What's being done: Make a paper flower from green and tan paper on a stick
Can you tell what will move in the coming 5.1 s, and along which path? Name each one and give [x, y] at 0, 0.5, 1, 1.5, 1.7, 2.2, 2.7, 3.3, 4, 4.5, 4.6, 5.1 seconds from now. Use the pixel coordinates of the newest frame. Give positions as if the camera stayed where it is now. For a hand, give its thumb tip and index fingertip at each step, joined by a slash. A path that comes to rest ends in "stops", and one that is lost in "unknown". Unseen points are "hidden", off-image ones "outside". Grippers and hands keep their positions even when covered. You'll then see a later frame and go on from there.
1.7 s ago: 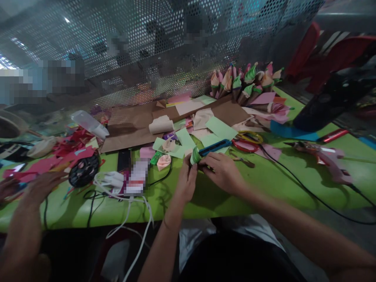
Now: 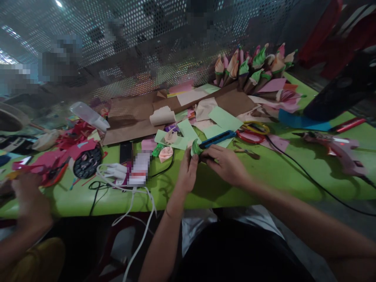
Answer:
left hand: [196, 153]/[198, 145] [201, 155]/[195, 148] [198, 156]/[197, 145] [197, 158]/[197, 146] [197, 157]/[197, 147] [197, 157]/[196, 149] [197, 157]/[197, 148] [197, 156]/[198, 147] [197, 158]/[197, 147] [196, 157]/[196, 147] [196, 157]/[195, 147] [190, 154]/[188, 144]

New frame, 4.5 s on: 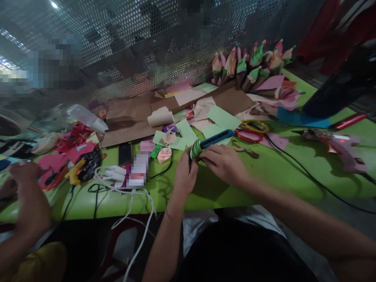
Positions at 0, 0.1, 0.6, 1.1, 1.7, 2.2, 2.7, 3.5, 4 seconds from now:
green paper swirl flower with brown cone: [196, 150] [195, 150] [188, 149] [187, 149] [188, 150] [184, 146] [183, 148] [188, 150] [190, 149]
thin wooden stick: hidden hidden [211, 159] [207, 160] [220, 149] stops
pink hot glue gun: [340, 144] [340, 144] [340, 144] [340, 144] [340, 144] [340, 144] [339, 143] [243, 153] [225, 157]
left hand: [195, 158]/[194, 147] [194, 157]/[194, 147] [188, 155]/[186, 145] [188, 154]/[188, 145] [187, 155]/[184, 144] [186, 152]/[186, 144] [186, 154]/[185, 143] [189, 156]/[187, 139] [191, 156]/[188, 140]
right hand: [203, 158]/[199, 161] [203, 157]/[199, 160] [202, 156]/[197, 158] [201, 158]/[193, 157] [221, 160]/[213, 158] [368, 157]/[375, 155] [343, 156]/[348, 150] [240, 166]/[239, 161] [223, 164]/[225, 165]

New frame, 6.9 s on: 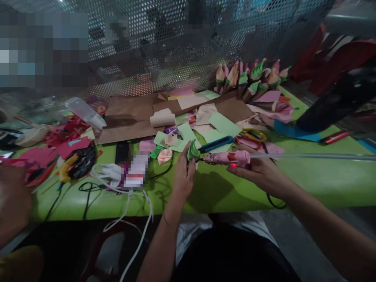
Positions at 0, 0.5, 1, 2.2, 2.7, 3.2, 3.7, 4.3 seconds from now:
thin wooden stick: hidden [224, 153] [224, 153] [218, 159] stops
pink hot glue gun: [230, 159] [351, 140] [325, 155] stops
right hand: [227, 166]/[228, 166] [318, 147]/[323, 156] unknown

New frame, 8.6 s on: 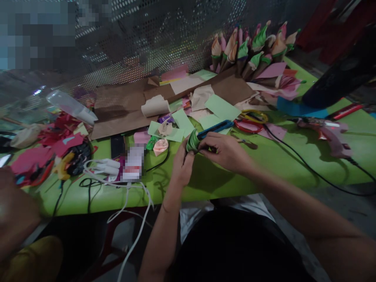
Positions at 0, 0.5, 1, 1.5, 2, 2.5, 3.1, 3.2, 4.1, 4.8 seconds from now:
left hand: [191, 151]/[194, 136] [191, 150]/[195, 137] [192, 148]/[193, 137] [193, 146]/[194, 139] [190, 147]/[194, 144] stops

